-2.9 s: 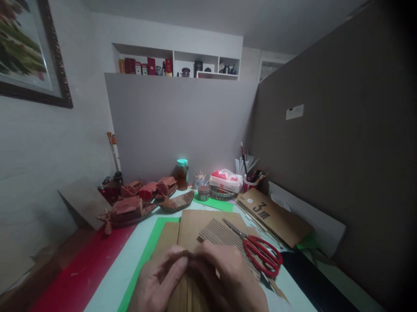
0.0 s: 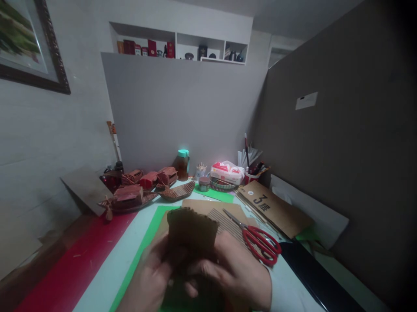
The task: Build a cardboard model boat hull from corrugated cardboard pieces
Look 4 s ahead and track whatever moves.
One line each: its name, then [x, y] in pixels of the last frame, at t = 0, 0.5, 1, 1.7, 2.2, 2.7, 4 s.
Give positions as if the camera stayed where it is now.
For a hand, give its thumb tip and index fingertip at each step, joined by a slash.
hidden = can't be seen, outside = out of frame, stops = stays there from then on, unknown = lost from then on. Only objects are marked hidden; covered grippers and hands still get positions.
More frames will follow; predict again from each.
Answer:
curved brown cardboard piece: [191, 243] [190, 230] [198, 251] [185, 258] [175, 244] [197, 238] [195, 252]
left hand: [190, 244]/[191, 233] [191, 239]/[192, 238] [184, 231]/[187, 225] [181, 257]/[183, 255] [165, 225]/[173, 203] [180, 230]/[196, 232] unknown
right hand: [192, 266]/[189, 282] [196, 245]/[196, 254] [202, 252]/[188, 225] [201, 299]/[184, 244] [206, 229]/[195, 236] [209, 234]/[197, 223] [209, 256]/[195, 250]

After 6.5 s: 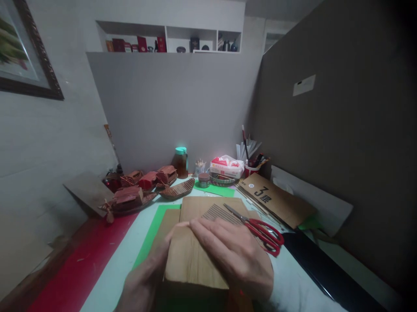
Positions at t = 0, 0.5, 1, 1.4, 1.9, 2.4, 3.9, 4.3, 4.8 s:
curved brown cardboard piece: [192, 260] [185, 249] [185, 236] [179, 212] [174, 197] [177, 172] [179, 182] stops
right hand: [206, 246]/[191, 224] [195, 247]/[180, 223] [192, 271]/[178, 214] [188, 221]/[174, 199] [181, 212]/[166, 198] [177, 178]/[172, 170] [179, 186]/[174, 182] [178, 187]/[171, 182] [177, 189]/[170, 182]

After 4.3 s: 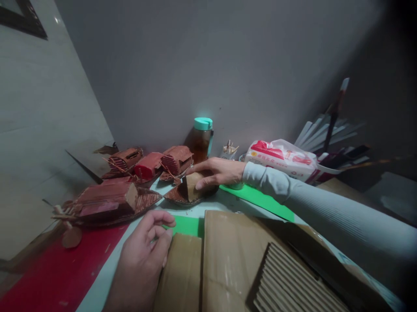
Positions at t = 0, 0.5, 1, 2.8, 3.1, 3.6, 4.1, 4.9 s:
curved brown cardboard piece: [197, 185] [195, 185] [192, 184] [208, 182] [209, 184] [204, 185] [200, 186] [221, 199]
left hand: [175, 223]/[172, 223] [176, 223]/[172, 223] [178, 222]/[173, 224] [169, 202]/[191, 182] [196, 189]/[199, 170] [196, 196]/[198, 175] [186, 187]/[191, 174] [181, 196]/[206, 163]
right hand: [196, 189]/[184, 177] [194, 191]/[182, 175] [195, 201]/[180, 173] [207, 166]/[200, 158] [208, 180]/[200, 171] [205, 183]/[197, 175] [205, 177]/[201, 169] [217, 160]/[204, 153]

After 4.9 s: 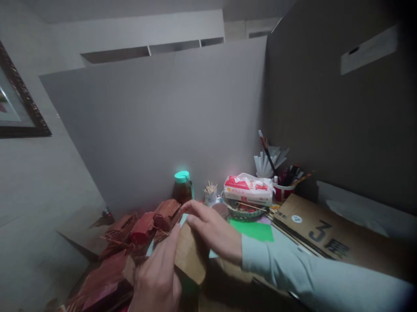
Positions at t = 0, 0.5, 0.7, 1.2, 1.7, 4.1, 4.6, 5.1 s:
curved brown cardboard piece: [191, 254] outside hidden hidden hidden hidden hidden hidden
left hand: [168, 257]/[178, 226] outside/[214, 252] outside/[223, 269] unknown
right hand: [188, 218]/[178, 215] [220, 246]/[213, 242] outside unknown

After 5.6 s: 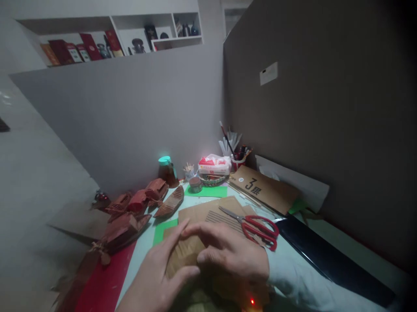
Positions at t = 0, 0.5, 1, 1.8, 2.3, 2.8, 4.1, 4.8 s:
curved brown cardboard piece: [186, 258] [161, 271] [164, 288] [155, 309] [184, 295] [208, 298] [186, 283] [171, 268]
left hand: [191, 257]/[186, 220] [155, 255]/[158, 250] [159, 270]/[162, 262] [149, 271]/[163, 257] [179, 262]/[175, 248] [219, 272]/[189, 234] [197, 275]/[179, 241] [170, 256]/[178, 232]
right hand: [195, 254]/[183, 234] [165, 307]/[163, 239] outside/[163, 270] outside/[146, 270] outside/[177, 265] [204, 278]/[193, 243] [176, 263]/[176, 259] [177, 281]/[157, 248]

